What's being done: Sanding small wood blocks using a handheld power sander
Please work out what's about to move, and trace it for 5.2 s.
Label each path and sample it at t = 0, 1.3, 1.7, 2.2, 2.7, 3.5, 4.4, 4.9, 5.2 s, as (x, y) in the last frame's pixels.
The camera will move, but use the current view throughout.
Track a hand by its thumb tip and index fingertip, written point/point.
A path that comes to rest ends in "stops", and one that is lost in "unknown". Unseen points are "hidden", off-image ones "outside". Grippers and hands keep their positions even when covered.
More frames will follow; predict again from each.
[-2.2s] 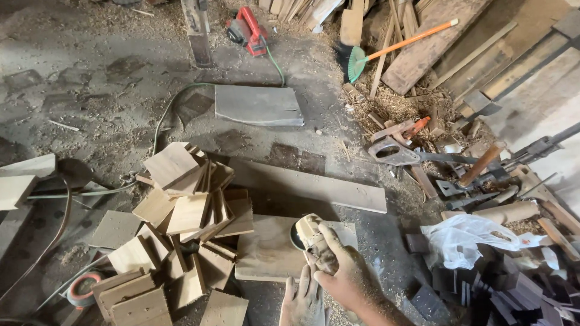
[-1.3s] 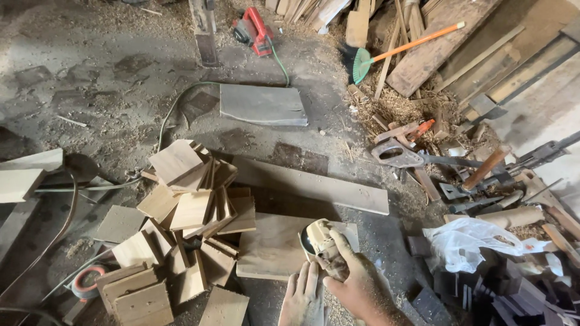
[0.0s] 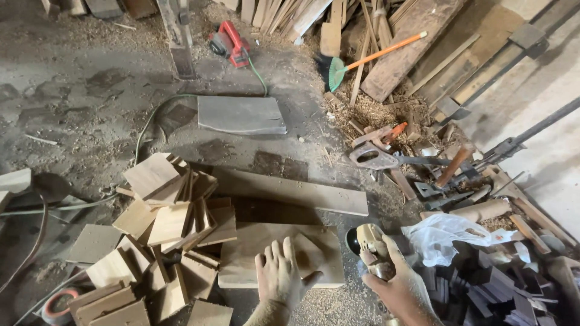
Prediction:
handheld power sander: (373, 250) (332, 253) (311, 250) (331, 250) (318, 242) (375, 254) (347, 251) (338, 253) (331, 251)
left hand: (321, 274)/(283, 239) (335, 315)/(316, 278) (334, 318)/(318, 278) (332, 318)/(313, 278) (332, 317)/(315, 276) (315, 277)/(310, 242) (307, 283)/(305, 264) (316, 316)/(311, 275) (320, 319)/(310, 275)
right hand: (368, 281)/(384, 238) (332, 285)/(345, 237) (316, 283)/(321, 233) (330, 282)/(346, 233) (322, 271)/(334, 223) (368, 285)/(388, 244) (343, 284)/(358, 238) (338, 286)/(350, 236) (332, 286)/(343, 235)

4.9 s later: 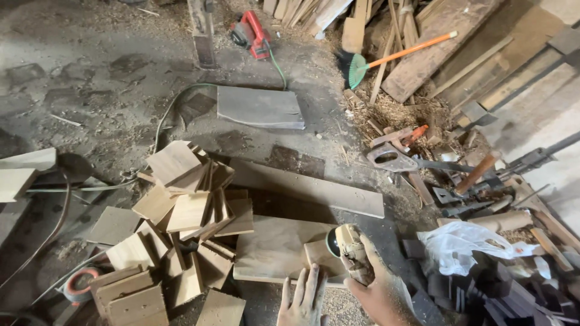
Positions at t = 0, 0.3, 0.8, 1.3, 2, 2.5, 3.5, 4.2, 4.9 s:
handheld power sander: (353, 253) (346, 250) (328, 251) (339, 253) (344, 257) (334, 248) (398, 251) (356, 258) (338, 247)
left hand: (326, 314)/(324, 273) (329, 317)/(323, 273) (328, 316)/(323, 276) (333, 320)/(322, 276) (327, 311)/(323, 275) (326, 313)/(324, 278) (319, 284)/(318, 255) (340, 314)/(325, 276) (335, 299)/(326, 272)
right hand: (352, 285)/(366, 236) (346, 284)/(359, 235) (334, 281)/(340, 231) (341, 285)/(353, 235) (346, 291)/(357, 239) (338, 278)/(347, 230) (387, 281)/(410, 242) (354, 287)/(368, 245) (335, 276)/(353, 230)

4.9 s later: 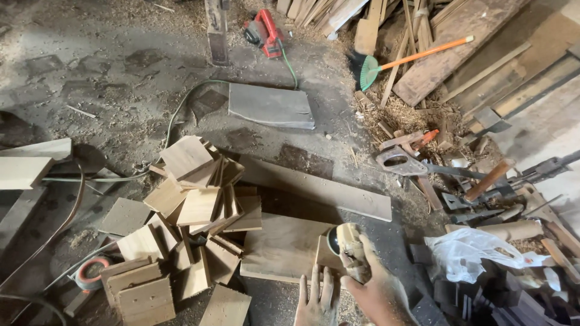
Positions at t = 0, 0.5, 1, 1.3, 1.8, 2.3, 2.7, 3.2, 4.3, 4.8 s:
handheld power sander: (352, 251) (343, 248) (399, 256) (410, 259) (421, 258) (417, 262) (425, 263) (425, 260) (423, 257) (431, 259)
small square wood block: (332, 254) (329, 251) (328, 252) (328, 249) (337, 241) (351, 205) (353, 191) (352, 173) (347, 177) (329, 205)
left hand: (346, 303)/(337, 275) (346, 310)/(335, 275) (343, 296)/(323, 266) (352, 273)/(312, 236) (353, 268)/(319, 230) (380, 228)/(327, 202) (377, 201)/(345, 189) (358, 197)/(340, 189) (353, 195)/(334, 211) (338, 225)/(333, 229)
right hand: (348, 280)/(367, 234) (341, 280)/(355, 232) (387, 286)/(413, 242) (398, 288)/(421, 251) (408, 285)/(436, 250) (406, 289)/(421, 250) (415, 294)/(427, 245) (414, 287)/(434, 251) (413, 282)/(432, 248) (418, 283)/(427, 252)

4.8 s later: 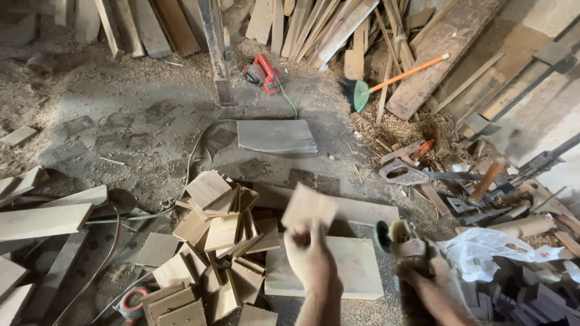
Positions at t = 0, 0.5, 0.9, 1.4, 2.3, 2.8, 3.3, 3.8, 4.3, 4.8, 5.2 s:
handheld power sander: (408, 249) (430, 247) (411, 256) (396, 248) (364, 246) (353, 251) (365, 246) (348, 249) (367, 238) (345, 247) (370, 235)
small square wood block: (309, 209) (318, 230) (325, 245) (333, 262) (333, 255) (331, 255) (333, 255) (328, 256) (334, 250) (327, 253) (335, 248)
right hand: (396, 271)/(405, 243) (422, 253)/(424, 240) (401, 259)/(405, 254) (386, 260)/(391, 246) (364, 280)/(374, 229) (360, 286)/(357, 236) (368, 278)/(374, 223) (358, 283)/(354, 230) (371, 266)/(375, 214) (355, 281)/(351, 228) (371, 265)/(381, 212)

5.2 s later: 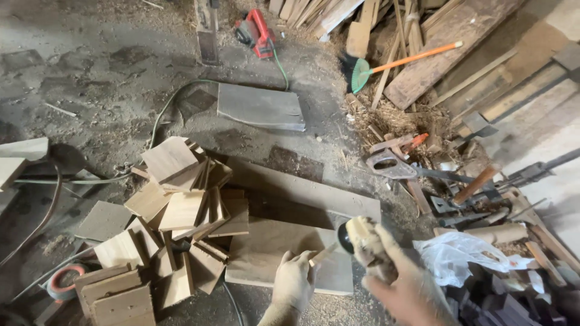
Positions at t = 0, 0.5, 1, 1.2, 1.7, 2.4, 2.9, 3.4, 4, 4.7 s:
handheld power sander: (369, 249) (408, 257) (411, 260) (405, 259) (349, 267) (360, 260) (362, 259) (348, 260) (361, 256) (384, 252)
small square wood block: (323, 256) (322, 244) (331, 236) (320, 247) (311, 267) (316, 264) (315, 263) (311, 266) (316, 264) (320, 263)
left hand: (314, 267)/(314, 260) (323, 258)/(321, 248) (330, 249)/(329, 239) (313, 259)/(314, 248) (311, 275)/(310, 265) (309, 273)/(310, 265) (308, 275)/(308, 265) (305, 275)/(308, 267) (307, 275)/(309, 267) (315, 273)/(313, 264)
right hand: (369, 284)/(383, 223) (402, 288)/(421, 241) (404, 293)/(424, 242) (395, 292)/(418, 241) (351, 308)/(361, 243) (363, 294)/(376, 229) (362, 298)/(376, 236) (351, 300)/(361, 236) (360, 290)/(375, 230) (379, 288)/(397, 236)

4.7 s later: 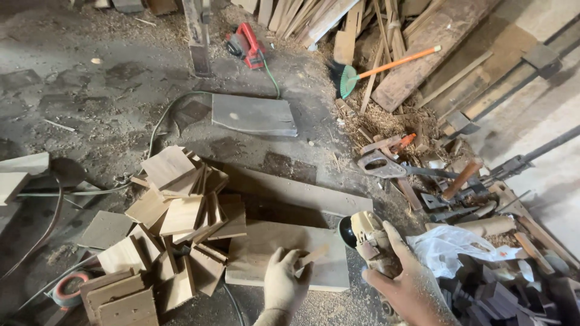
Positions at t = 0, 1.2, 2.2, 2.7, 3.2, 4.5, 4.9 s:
handheld power sander: (373, 243) (335, 256) (332, 260) (386, 246) (394, 251) (333, 260) (332, 263)
small square wood block: (314, 256) (305, 261) (303, 262) (312, 248) (312, 237) (303, 263) (303, 265)
left hand: (309, 266)/(307, 258) (304, 264)/(302, 260) (304, 267)/(302, 263) (307, 262)/(306, 262) (311, 246)/(313, 243) (305, 267)/(302, 262) (304, 267)/(302, 265)
right hand: (369, 276)/(386, 227) (343, 295)/(348, 230) (339, 300)/(340, 239) (381, 280)/(399, 228) (388, 282)/(408, 235) (338, 301)/(342, 239) (339, 302)/(344, 241)

